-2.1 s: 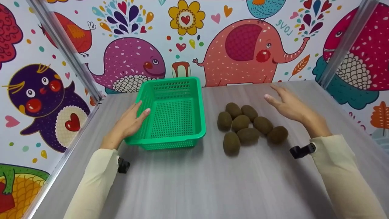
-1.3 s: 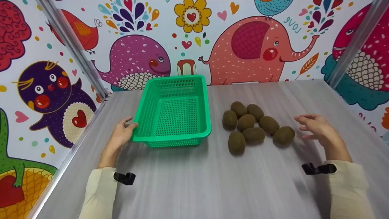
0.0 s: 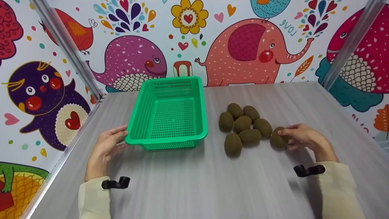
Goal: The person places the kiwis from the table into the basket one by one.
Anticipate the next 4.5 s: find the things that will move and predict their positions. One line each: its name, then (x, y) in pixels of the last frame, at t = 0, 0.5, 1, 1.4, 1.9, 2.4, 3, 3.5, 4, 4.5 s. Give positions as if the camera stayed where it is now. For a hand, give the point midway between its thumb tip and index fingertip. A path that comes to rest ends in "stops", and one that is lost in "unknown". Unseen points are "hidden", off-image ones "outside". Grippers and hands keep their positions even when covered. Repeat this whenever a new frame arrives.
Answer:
brown kiwi: (279, 138) (285, 131) (280, 121) (269, 113) (252, 102) (233, 96) (208, 96) (193, 99) (181, 104) (179, 112)
right hand: (282, 134) (288, 128) (282, 117) (273, 109) (256, 98) (235, 93) (209, 93) (193, 96) (183, 101) (182, 108)

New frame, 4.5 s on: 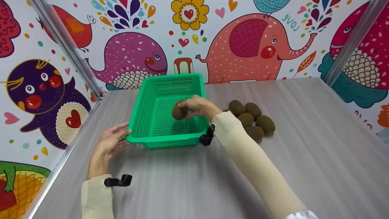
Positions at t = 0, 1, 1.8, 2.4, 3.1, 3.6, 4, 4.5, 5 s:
brown kiwi: (180, 110) (160, 115) stops
right hand: (183, 105) (183, 104) (209, 96) (239, 104) (265, 111) (270, 115) (268, 122) (264, 123) (268, 121)

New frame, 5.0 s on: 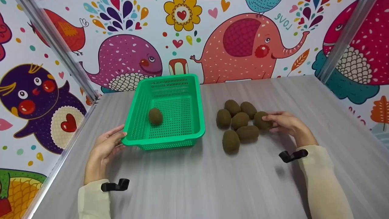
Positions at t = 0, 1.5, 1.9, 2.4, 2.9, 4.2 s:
brown kiwi: (263, 120) (244, 113) (236, 107) (223, 99) (211, 97) (176, 109)
right hand: (264, 120) (247, 113) (240, 107) (226, 96) (212, 96) (176, 107)

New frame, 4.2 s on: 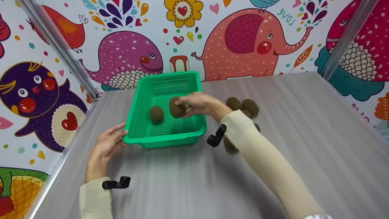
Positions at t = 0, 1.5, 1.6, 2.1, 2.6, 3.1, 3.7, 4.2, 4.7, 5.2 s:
brown kiwi: (177, 107) (157, 132) stops
right hand: (177, 105) (166, 119) (167, 118) (174, 109) (189, 106) (210, 103) (234, 103) (248, 102) (258, 98) (257, 101)

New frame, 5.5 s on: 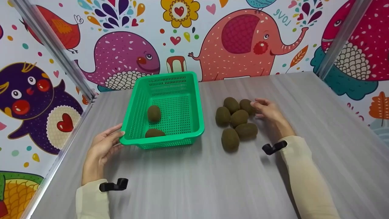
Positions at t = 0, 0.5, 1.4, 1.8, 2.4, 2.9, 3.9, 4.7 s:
brown kiwi: (247, 107) (247, 107) (249, 105) (248, 100) (236, 98) (220, 97) (194, 94) (177, 103)
right hand: (253, 103) (251, 106) (255, 105) (252, 103) (240, 99) (224, 97) (194, 93) (176, 103)

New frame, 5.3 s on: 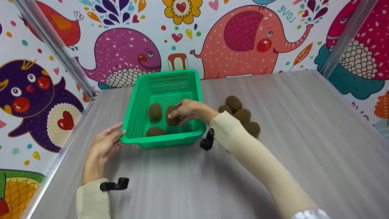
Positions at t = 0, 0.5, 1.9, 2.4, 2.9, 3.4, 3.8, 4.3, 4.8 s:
brown kiwi: (173, 116) (169, 124) (180, 104) stops
right hand: (172, 114) (172, 116) (205, 109) (223, 109) (242, 113) (255, 115) (256, 120) (252, 124) (250, 128)

